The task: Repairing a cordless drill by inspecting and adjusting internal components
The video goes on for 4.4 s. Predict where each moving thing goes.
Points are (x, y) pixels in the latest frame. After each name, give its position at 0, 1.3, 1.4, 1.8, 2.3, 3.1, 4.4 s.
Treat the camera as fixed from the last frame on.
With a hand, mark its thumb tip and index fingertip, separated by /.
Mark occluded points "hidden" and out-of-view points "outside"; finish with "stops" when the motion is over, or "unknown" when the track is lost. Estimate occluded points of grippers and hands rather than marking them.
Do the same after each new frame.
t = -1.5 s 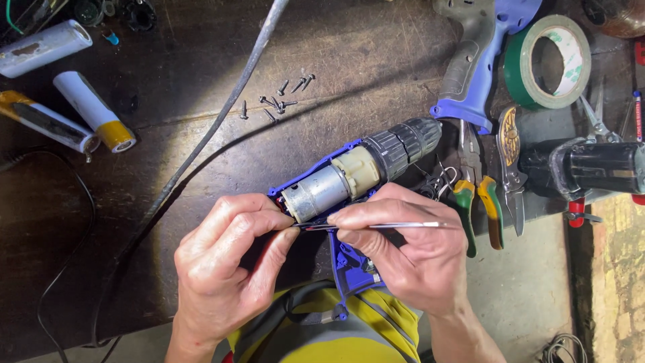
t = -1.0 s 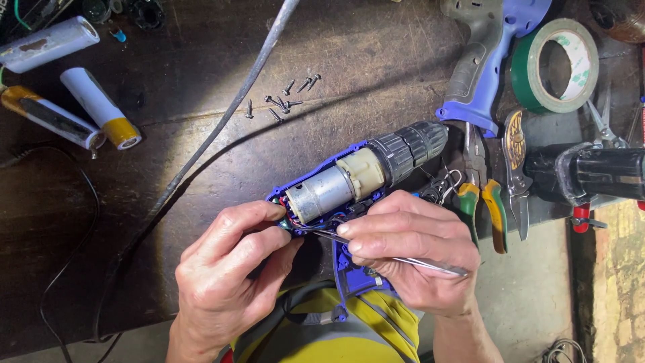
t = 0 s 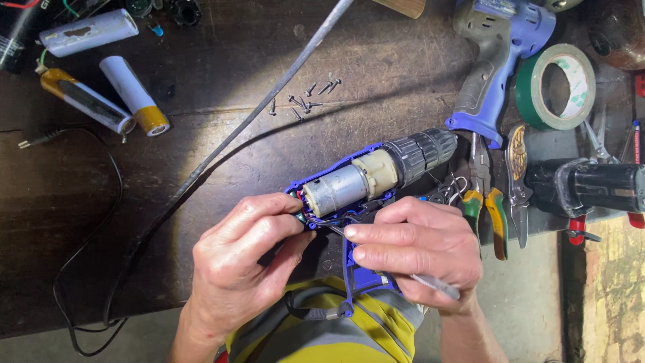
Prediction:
left hand: (311, 232)/(302, 231) (299, 237)/(316, 229) (301, 235)/(315, 229) (307, 233)/(291, 225) (310, 232)/(302, 228) (312, 229)/(302, 220) (308, 231)/(313, 220)
right hand: (383, 265)/(357, 255) (387, 261)/(368, 255) (397, 260)/(365, 253) (375, 253)/(360, 246) (368, 257)/(373, 244) (377, 280)/(376, 263) (376, 264)/(360, 259)

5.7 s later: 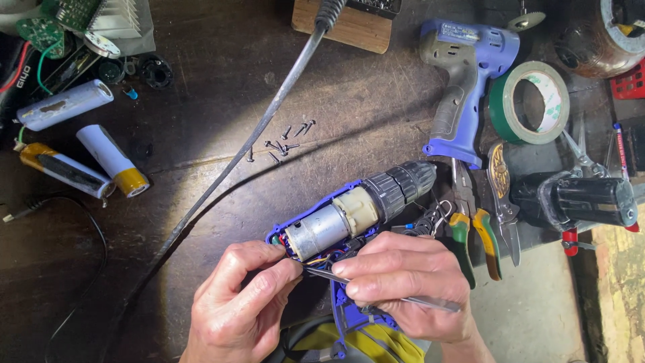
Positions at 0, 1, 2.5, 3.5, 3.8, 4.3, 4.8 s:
metal tweezers: (383, 292) (377, 278) (386, 284) (380, 279) (384, 269) (377, 283) (393, 274)
left hand: (294, 276)/(297, 265) (284, 280)/(300, 268) (282, 283)/(301, 269) (298, 273)/(295, 265) stops
right hand: (357, 300)/(352, 293) (341, 283)/(335, 277) (360, 290)/(351, 284) (345, 276)/(339, 273) (349, 270)/(350, 269) (342, 285)/(338, 277) (363, 275)/(360, 272)

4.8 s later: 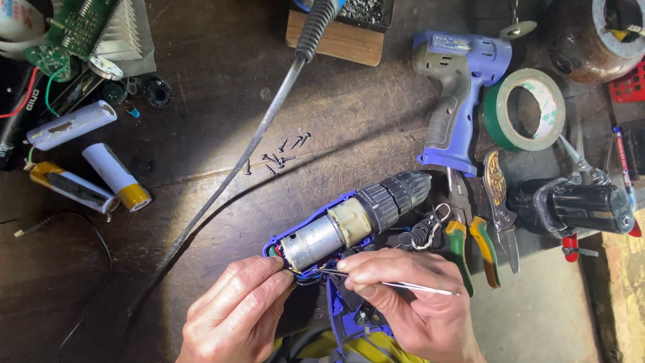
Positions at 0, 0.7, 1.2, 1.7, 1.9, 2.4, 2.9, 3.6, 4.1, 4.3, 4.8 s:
metal tweezers: (386, 282) (379, 282) (356, 281) (336, 280) (348, 279) (333, 299) (419, 316) (334, 305) (365, 296) (363, 299) (397, 309)
left hand: (292, 284)/(291, 277) (288, 283)/(289, 277) (295, 292)/(290, 276) (293, 292)/(289, 275) (290, 288)/(294, 275) (290, 291)/(292, 278) (302, 280)/(291, 277) (300, 268)/(294, 268) (302, 271)/(291, 270) (301, 271)/(292, 271) (299, 276)/(288, 273)
right hand: (357, 283)/(353, 280) (347, 283)/(340, 276) (355, 329)/(338, 303) (313, 273)/(314, 270) (313, 272)/(321, 274) (321, 281)/(317, 274) (400, 330)/(382, 309) (317, 318)/(318, 297) (334, 289)/(330, 284) (331, 295)/(323, 282) (376, 312)/(371, 292)

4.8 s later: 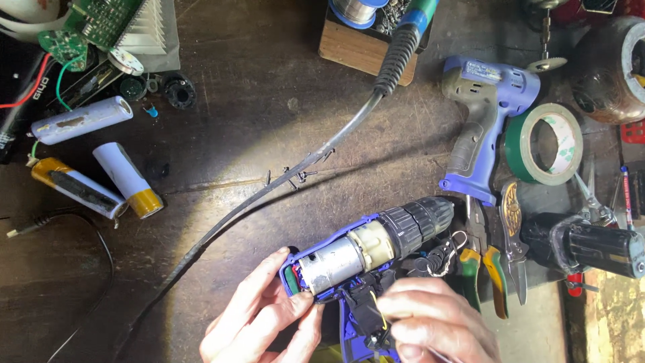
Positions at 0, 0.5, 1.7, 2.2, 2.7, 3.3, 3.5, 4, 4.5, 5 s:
metal tweezers: (428, 349) hidden (355, 315) (364, 300) (355, 290) (355, 290) (375, 302) outside outside (354, 359)
left hand: (317, 299)/(307, 296) (317, 300)/(306, 306) (311, 296)/(307, 300) (313, 296)/(310, 300) (314, 300)/(307, 304) (308, 310)/(315, 296) (312, 317)/(305, 297) (326, 316)/(298, 262) (293, 320)/(312, 311) (299, 324)/(315, 309)
right hand: (407, 350)/(399, 327) (340, 310)/(350, 294) (344, 301)/(341, 300) (341, 291)/(347, 297) (330, 293)/(345, 301) (339, 289)/(341, 293) (344, 301)/(353, 281) outside/(390, 355) (344, 361)/(345, 356) outside/(344, 359)

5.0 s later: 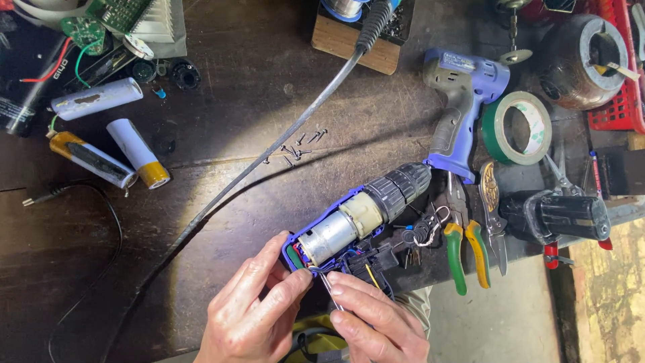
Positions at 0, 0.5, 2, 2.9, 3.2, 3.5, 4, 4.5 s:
metal tweezers: (344, 315) (330, 283) (366, 297) (366, 270) (366, 270) (369, 270) (431, 344) (383, 318)
left hand: (293, 287)/(308, 273) (276, 282)/(316, 275) (332, 263)/(319, 279) (295, 276)/(314, 271) (305, 274)/(313, 268) (311, 275)/(310, 267) (340, 282)/(312, 271) (330, 270)/(312, 272)
right hand: (341, 334)/(335, 313) (340, 330)/(329, 312) (354, 255)/(347, 253) (347, 267)/(345, 257) (349, 265)/(345, 258) (348, 266)/(347, 253) (455, 362)/(390, 307) (354, 304)/(349, 302)

